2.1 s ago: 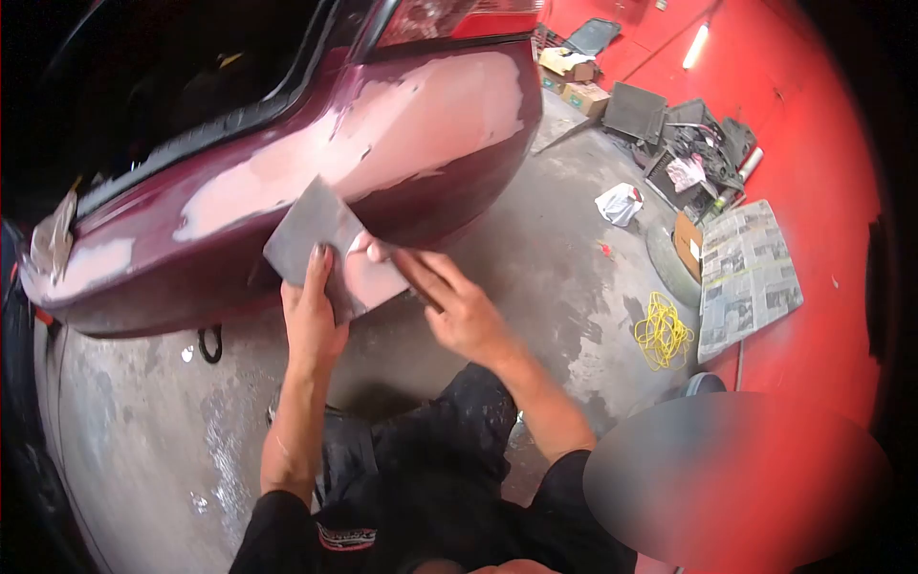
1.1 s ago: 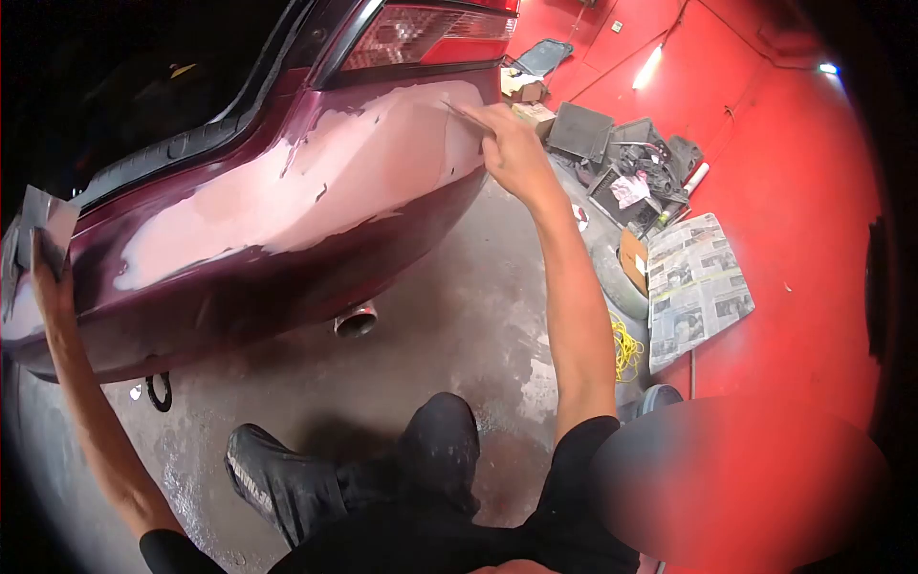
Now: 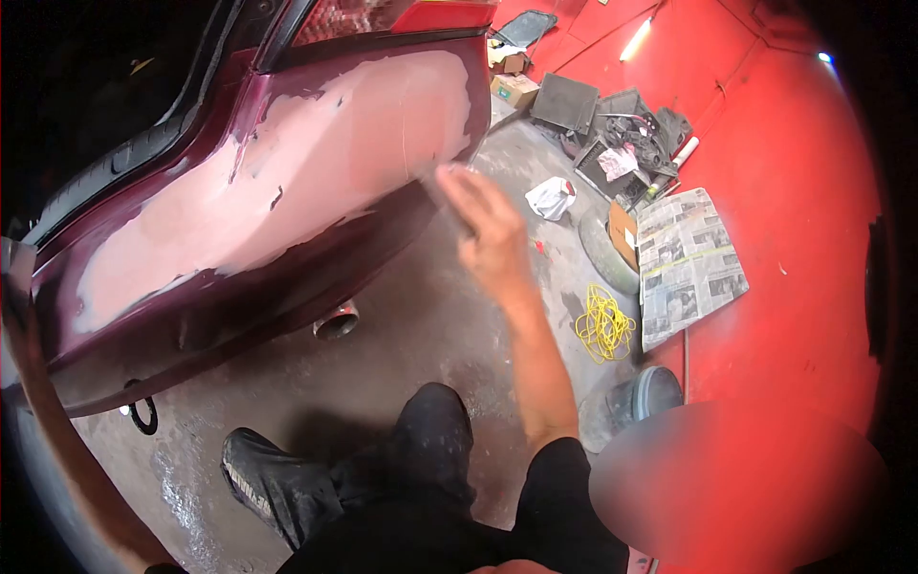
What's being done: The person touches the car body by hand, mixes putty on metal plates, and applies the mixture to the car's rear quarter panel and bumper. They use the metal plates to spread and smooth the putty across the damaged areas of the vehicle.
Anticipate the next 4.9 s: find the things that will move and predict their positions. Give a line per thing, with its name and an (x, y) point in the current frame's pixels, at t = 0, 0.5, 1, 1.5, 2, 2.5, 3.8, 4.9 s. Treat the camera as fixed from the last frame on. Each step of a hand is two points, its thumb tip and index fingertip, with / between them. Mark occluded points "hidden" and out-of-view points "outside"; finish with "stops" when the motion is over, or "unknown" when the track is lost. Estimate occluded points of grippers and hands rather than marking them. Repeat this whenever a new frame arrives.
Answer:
metal plate with putty blob: (16, 273) (14, 271) (15, 276) (11, 271) (12, 270) (11, 268) (29, 255) (33, 266)
metal spreader plate: (445, 201) (426, 88) (429, 171) (472, 182) (426, 131) (454, 220) (464, 135) (405, 231)
right hand: (473, 210)/(446, 164) (462, 106)/(426, 69) (449, 194)/(418, 150) (473, 195)/(457, 155) (451, 148)/(420, 109) (464, 240)/(459, 203) (479, 172)/(437, 120) (431, 244)/(394, 198)

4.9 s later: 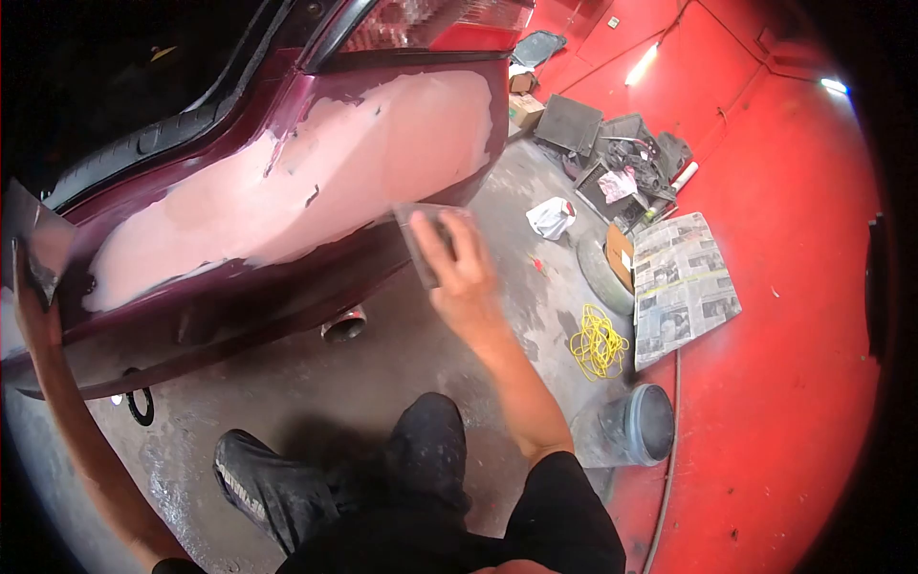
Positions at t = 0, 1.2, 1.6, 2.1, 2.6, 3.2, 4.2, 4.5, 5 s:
metal plate with putty blob: (39, 240) hidden hidden (37, 239) (34, 242) (33, 239) (255, 397) (283, 397) (284, 407)
metal spreader plate: (430, 240) (425, 207) (472, 189) (433, 133) (429, 219) (495, 109) (400, 353) (375, 396) (358, 453)
right hand: (452, 253)/(425, 207) (441, 225)/(406, 188) (479, 204)/(464, 169) (462, 155)/(422, 113) (439, 234)/(413, 210) (510, 138)/(494, 98) (406, 375)/(400, 353) (395, 415)/(364, 397) (381, 449)/(347, 445)

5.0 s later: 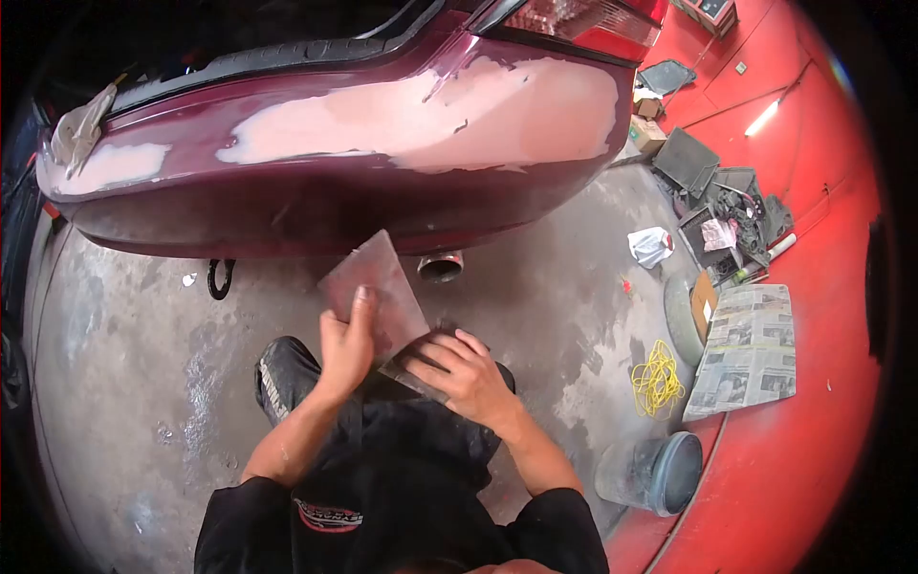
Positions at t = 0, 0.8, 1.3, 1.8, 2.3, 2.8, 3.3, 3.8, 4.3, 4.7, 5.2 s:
metal plate with putty blob: (373, 297) (391, 346) (345, 345) (349, 350) (358, 350) (400, 374) (323, 250) (332, 255) (171, 88) (177, 89) (179, 89)
metal spreader plate: (420, 366) (448, 302) (397, 303) (400, 308) (410, 309) (447, 331) (428, 354) (399, 344) (458, 142) (446, 118) (473, 116)
left hand: (361, 287)/(374, 300) (385, 347)/(392, 331) (341, 347)/(347, 330) (348, 354)/(354, 337) (356, 352)/(360, 334) (403, 375)/(409, 359) (319, 237)/(334, 240) (330, 244)/(341, 248) (160, 90)/(171, 83) (163, 89)/(176, 83) (165, 87)/(179, 82)
right hand: (442, 372)/(415, 353) (473, 322)/(473, 293) (695, 531)/(749, 467) (652, 535)/(720, 494) (653, 477)/(681, 385) (477, 342)/(460, 325) (444, 374)/(418, 361) (420, 371)/(390, 348) (495, 170)/(450, 121) (481, 156)/(440, 94) (506, 147)/(481, 86)

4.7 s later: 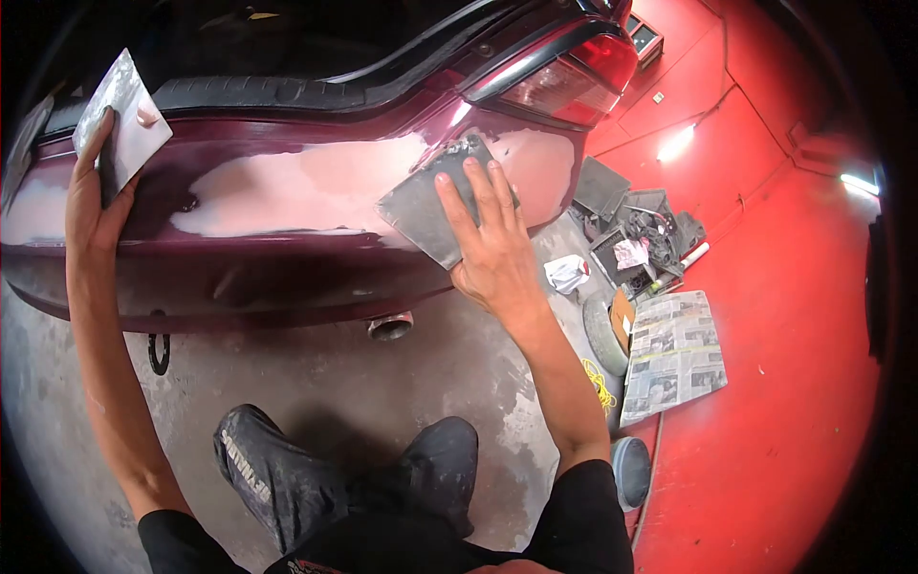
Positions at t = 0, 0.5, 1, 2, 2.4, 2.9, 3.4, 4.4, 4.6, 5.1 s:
metal plate with putty blob: (122, 122) (125, 122) (134, 126) (135, 124) (134, 123) (134, 123) (135, 122) (306, 212) (375, 271) (351, 236)
metal spreader plate: (442, 201) (471, 203) (474, 205) (436, 191) (450, 199) (441, 190) (474, 204) (475, 250) (482, 287) (511, 275)
left hand: (108, 120)/(121, 112) (111, 119)/(124, 113) (118, 121)/(135, 111) (117, 120)/(134, 110) (117, 122)/(133, 112) (119, 120)/(133, 112) (118, 123)/(134, 112) (305, 182)/(328, 198) (355, 243)/(378, 235) (343, 232)/(370, 239)
right hand: (469, 239)/(443, 178) (497, 233)/(489, 177) (495, 230)/(475, 186) (453, 215)/(436, 170) (468, 222)/(451, 176) (460, 214)/(438, 171) (509, 225)/(471, 189) (492, 305)/(484, 258) (480, 320)/(479, 277) (527, 312)/(513, 254)

